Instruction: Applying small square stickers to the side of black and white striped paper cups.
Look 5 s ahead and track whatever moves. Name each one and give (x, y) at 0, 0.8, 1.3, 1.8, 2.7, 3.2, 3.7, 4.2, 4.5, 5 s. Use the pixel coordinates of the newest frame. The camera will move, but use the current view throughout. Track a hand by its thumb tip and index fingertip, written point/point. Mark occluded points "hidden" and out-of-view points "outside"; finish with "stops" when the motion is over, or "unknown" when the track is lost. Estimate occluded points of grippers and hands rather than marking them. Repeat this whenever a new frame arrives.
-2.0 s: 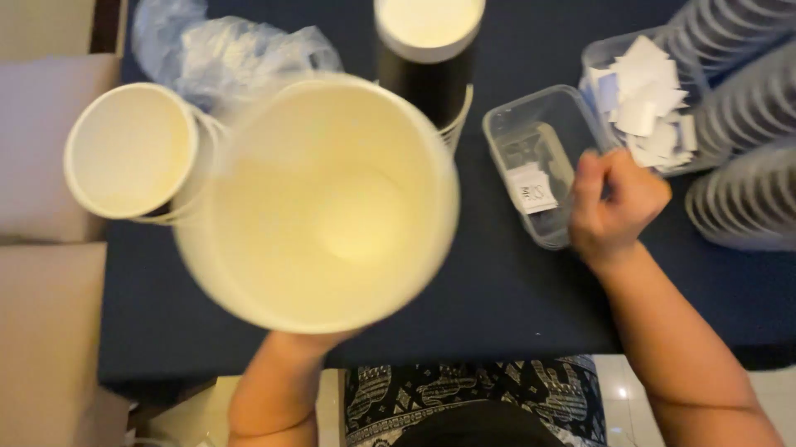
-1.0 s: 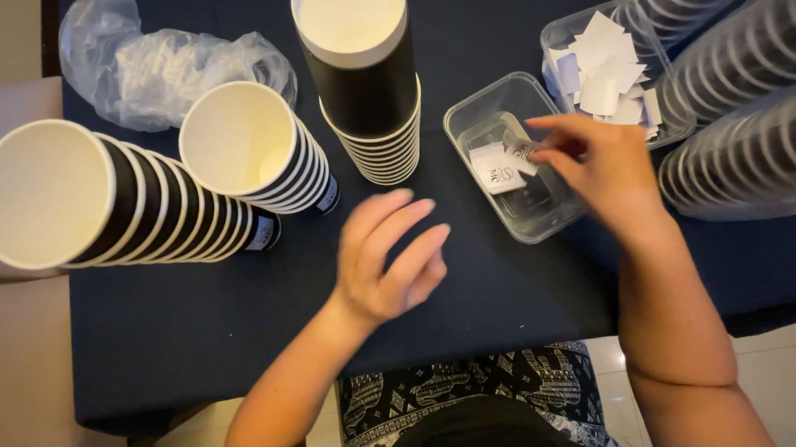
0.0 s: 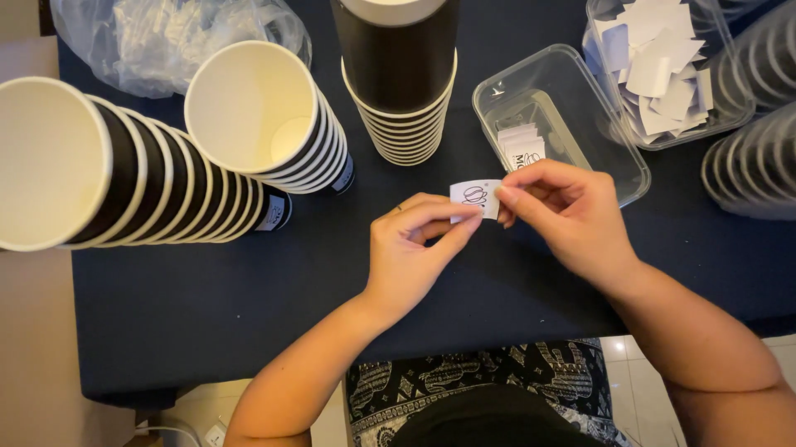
white square logo sticker: (475, 199) (453, 195) (455, 197) stops
left hand: (478, 223)/(477, 206) (473, 218)/(463, 194) (476, 221)/(465, 197) (476, 222)/(464, 197) (475, 224)/(463, 198) (475, 225)/(465, 199) stops
right hand: (502, 193)/(498, 188) (491, 221)/(488, 212) (491, 221)/(488, 216) (492, 219)/(488, 219) stops

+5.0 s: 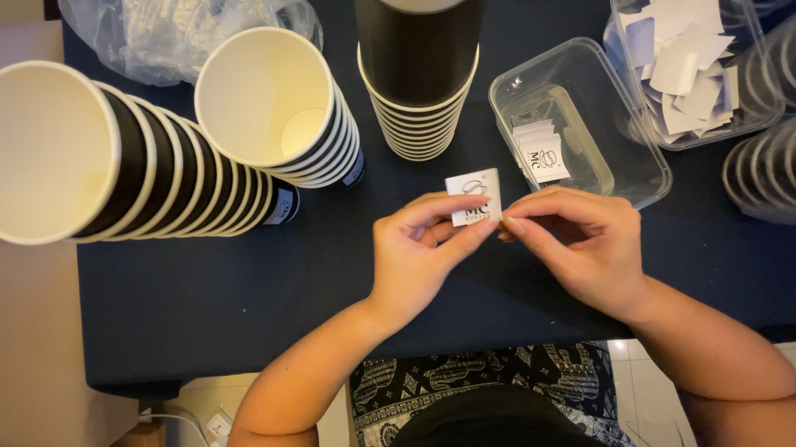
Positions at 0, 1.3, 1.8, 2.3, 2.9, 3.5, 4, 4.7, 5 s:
black paper cup with white rim: (418, 41) (418, 41) (418, 41) (487, 154) (758, 16) (580, 138) (461, 190) (479, 219) (477, 220)
black paper cup with white rim: hidden hidden hidden hidden (462, 73) (440, 33) stops
stack of black paper cups: (418, 112) (418, 112) (418, 112) (436, 200) (452, 141) (431, 109) stops
white square logo sticker: (474, 197) (486, 196) (522, 122) outside hidden hidden (543, 179) (492, 233) (487, 231)
left hand: (498, 230)/(484, 201) (475, 238)/(466, 224) (472, 176)/(406, 133) (497, 225)/(408, 146) (486, 163)/(391, 80) (456, 296)/(498, 219) (453, 218)/(468, 179) (467, 237)/(467, 183) (466, 227)/(465, 184)
right hand: (507, 222)/(506, 224) (513, 215)/(516, 215) (383, 21)/outside (405, 199)/(581, 21) outside (548, 267)/outside (592, 221)/(578, 188) (511, 225)/(517, 231) (506, 223)/(518, 228)

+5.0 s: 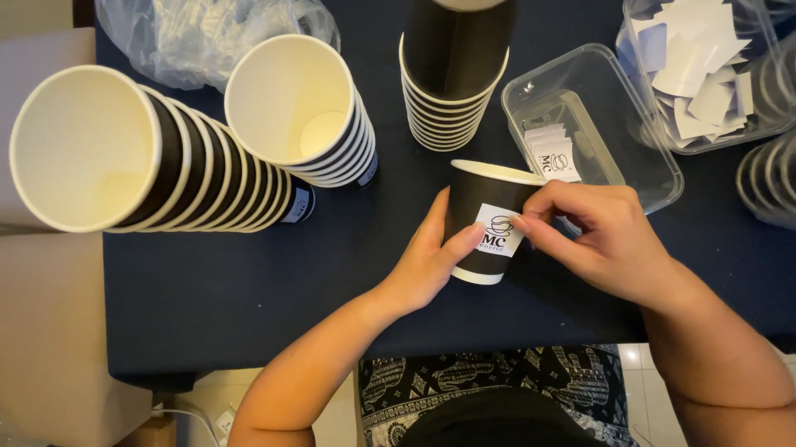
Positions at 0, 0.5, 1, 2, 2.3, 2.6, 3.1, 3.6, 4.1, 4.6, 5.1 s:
black paper cup with white rim: (489, 221) (487, 223) (483, 220) (431, 241) (286, 59) (268, 63) (281, 88) stops
white square logo sticker: (555, 163) (555, 163) (555, 163) (555, 163) (555, 163) (553, 171) (548, 163) (550, 136) (481, 186) stops
left hand: (479, 227)/(477, 186) (461, 226)/(464, 177) (446, 218)/(450, 172) (427, 247)/(353, 194) (377, 89)/(127, 80) (348, 57)/(178, 89) (356, 78)/(209, 93) (508, 201)/(522, 182) (503, 202)/(495, 178) stops
right hand: (518, 224)/(530, 229) (491, 253)/(552, 232) (485, 237)/(536, 219) (608, 133)/(583, 170) (557, 178)/(559, 137) (555, 186)/(551, 136) (564, 172)/(568, 151) (576, 135)/(583, 124) (515, 204)/(514, 197) (514, 207)/(511, 202) (521, 203)/(515, 201)

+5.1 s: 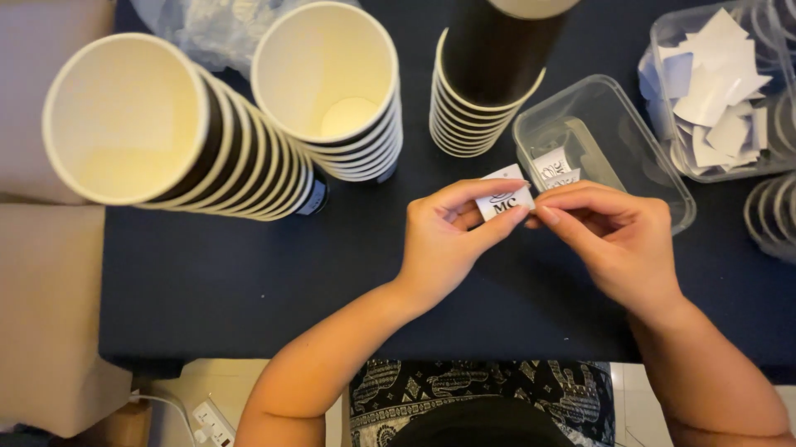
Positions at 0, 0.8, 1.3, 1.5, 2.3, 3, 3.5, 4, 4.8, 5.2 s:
black paper cup with white rim: (504, 45) (504, 45) (504, 45) (504, 45) (504, 45) (504, 45) (504, 45) (506, 127) (507, 202) (514, 225)
stack of black paper cups: (475, 110) (475, 110) (475, 110) (475, 110) (475, 110) (475, 110) (475, 110) (483, 75) (483, 88) (483, 88)
white square logo sticker: (504, 194) (504, 194) (505, 194) (505, 195) (528, 196) (531, 201) hidden hidden (616, 231) (540, 238)
left hand: (520, 215)/(518, 186) (520, 214)/(518, 186) (522, 214)/(519, 185) (521, 215)/(518, 185) (491, 195)/(483, 204) (520, 240)/(478, 219) (535, 169)/(448, 111) (526, 102)/(439, 5) (504, 221)/(515, 185) (495, 220)/(485, 177)
right hand: (541, 214)/(535, 211) (541, 212)/(536, 211) (539, 212)/(534, 212) (540, 212)/(535, 212) (631, 169)/(632, 180) (550, 222)/(545, 211) (485, 17)/outside unknown

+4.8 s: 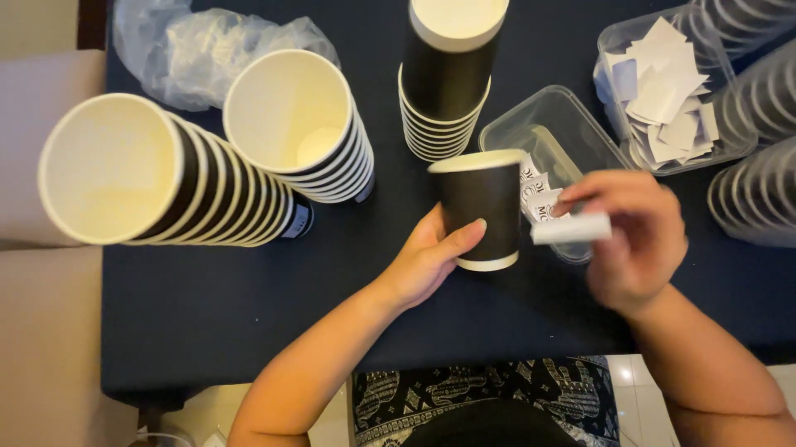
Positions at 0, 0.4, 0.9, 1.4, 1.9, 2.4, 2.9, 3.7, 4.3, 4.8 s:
black paper cup with white rim: (481, 209) (488, 231) (489, 234) (486, 238) (487, 241) (485, 234) (483, 242) (434, 202) (414, 205) (300, 220)
white square logo sticker: (571, 228) (508, 242) (501, 245) (491, 239) (493, 246) (494, 251) (486, 240) hidden hidden hidden
white square logo sticker: (545, 206) (545, 206) (545, 206) (545, 206) (545, 206) (545, 206) (545, 206) (556, 209) (567, 187) (564, 163)
left hand: (477, 227)/(488, 192) (466, 227)/(459, 187) (492, 247)/(466, 192) (453, 224)/(468, 197) (455, 231)/(462, 195) (462, 232)/(451, 188) (445, 223)/(466, 196) (483, 238)/(394, 159) (449, 208)/(404, 183) (194, 310)/(200, 317)
right hand: (591, 239)/(592, 219) (520, 231)/(533, 239) (511, 237)/(528, 242) (487, 269)/(551, 253) (495, 239)/(553, 257) (492, 240)/(541, 267) (501, 233)/(553, 256) (554, 211)/(566, 198) (577, 184)/(572, 171) (579, 158)/(574, 154)

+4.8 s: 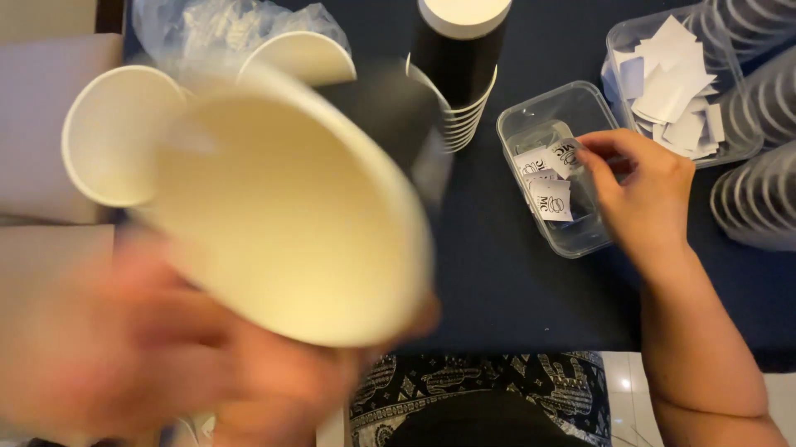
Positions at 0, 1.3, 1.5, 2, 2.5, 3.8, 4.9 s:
black paper cup with white rim: (305, 199) (285, 80) stops
white square logo sticker: (566, 156) (487, 208) (488, 207) (488, 208) (490, 207) (520, 193) (509, 207)
left hand: (200, 271)/(206, 277) (507, 223)/(497, 196) (509, 224)/(495, 197) (509, 228)/(493, 197) (508, 227)/(494, 197) (500, 213)/(514, 180) (509, 218)/(510, 205)
right hand: (582, 152)/(577, 148) (517, 223)/(516, 217) (519, 227)/(517, 222) (519, 226)/(516, 225) (519, 226)/(517, 227) (520, 209)/(531, 191) (518, 208)/(520, 204)

